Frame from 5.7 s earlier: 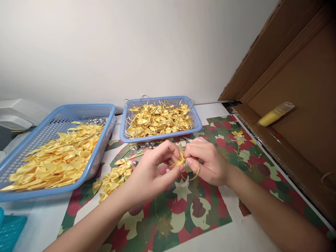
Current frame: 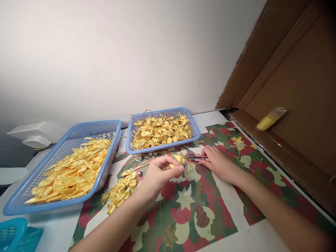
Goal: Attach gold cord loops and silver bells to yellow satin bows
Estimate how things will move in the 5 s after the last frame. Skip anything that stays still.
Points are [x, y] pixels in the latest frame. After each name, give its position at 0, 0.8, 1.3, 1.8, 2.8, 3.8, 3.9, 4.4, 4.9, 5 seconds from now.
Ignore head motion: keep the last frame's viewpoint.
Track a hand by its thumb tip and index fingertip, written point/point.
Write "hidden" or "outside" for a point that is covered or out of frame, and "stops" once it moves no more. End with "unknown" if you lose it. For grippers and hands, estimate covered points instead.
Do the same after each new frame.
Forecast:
yellow satin bow with gold cord loop: [178, 160] [186, 168] [187, 170] [187, 170] [190, 171] [161, 125] [160, 126] hidden hidden hidden
pink thread snips: [198, 158] [203, 168] [202, 171] [201, 171] [205, 160] stops
thin gold cord: [161, 216] [161, 216] [161, 216] [161, 216] hidden hidden [154, 229] hidden hidden hidden
left hand: [185, 168]/[179, 170] [192, 173]/[184, 172] [194, 174]/[184, 174] [194, 173]/[184, 174] [192, 176]/[187, 175] [179, 210]/[173, 198] [176, 201]/[171, 191] [147, 181]/[153, 182] [165, 205]/[158, 201] [167, 204]/[158, 202]
right hand: [200, 159]/[204, 160] [205, 171]/[201, 169] [203, 170]/[200, 172] [202, 170]/[200, 173] [203, 168]/[204, 175] [151, 121]/[154, 124] [151, 121]/[153, 122] [173, 143]/[170, 140] [172, 196]/[172, 197] [173, 188]/[173, 188]

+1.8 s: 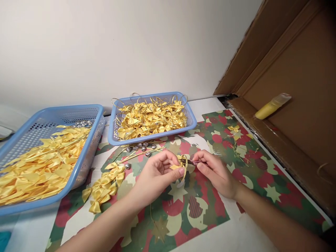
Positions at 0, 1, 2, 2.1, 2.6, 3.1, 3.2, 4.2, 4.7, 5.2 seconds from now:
yellow satin bow with gold cord loop: [180, 165] [184, 164] [151, 112] [150, 113] hidden hidden hidden hidden hidden hidden
pink thread snips: [195, 163] [200, 150] stops
thin gold cord: [151, 213] hidden hidden [141, 228] hidden hidden hidden hidden hidden hidden
left hand: [188, 168]/[177, 168] [186, 170]/[180, 168] [170, 206]/[164, 192] [167, 196]/[162, 185] [133, 177]/[141, 177] [155, 200]/[148, 195] [158, 198]/[148, 196] [159, 196]/[155, 181] [166, 198]/[164, 189] [159, 198]/[162, 193]
right hand: [196, 162]/[194, 165] [198, 162]/[199, 169] [138, 107]/[142, 110] [137, 106]/[141, 108] [165, 133]/[161, 130] [163, 189]/[163, 190] [164, 181]/[165, 181] [161, 182]/[164, 179] [169, 209]/[166, 200] [166, 202]/[166, 207]

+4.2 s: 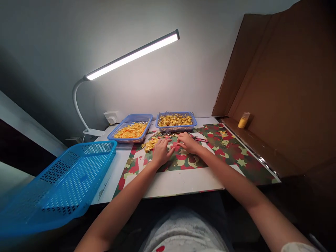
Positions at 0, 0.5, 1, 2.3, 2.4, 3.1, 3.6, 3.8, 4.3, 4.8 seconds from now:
left hand: [174, 147]/[173, 143] [178, 150]/[177, 150] [175, 144]/[176, 148] [179, 151]/[176, 154] [178, 150]/[176, 153] [177, 149]/[174, 153] [178, 149]/[177, 150] [178, 150]/[177, 151] [178, 148]/[177, 152] [176, 146]/[173, 153]
right hand: [176, 144]/[177, 145] [178, 153]/[178, 148] [177, 151]/[177, 153] [177, 150]/[177, 150] [176, 152]/[177, 150] [176, 150]/[180, 152] [177, 150]/[179, 152] [177, 150]/[179, 152] [176, 149]/[177, 151] [176, 149]/[175, 150]

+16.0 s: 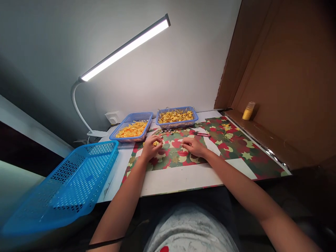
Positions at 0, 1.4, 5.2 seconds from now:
pink thread snips: [202, 134] hidden [193, 138]
thin gold cord: hidden [189, 132] [168, 109]
left hand: [162, 143]/[162, 146] [185, 133]/[186, 134] [168, 109]/[169, 110]
right hand: [182, 145]/[185, 149] [196, 129]/[197, 127] [192, 131]/[186, 137]

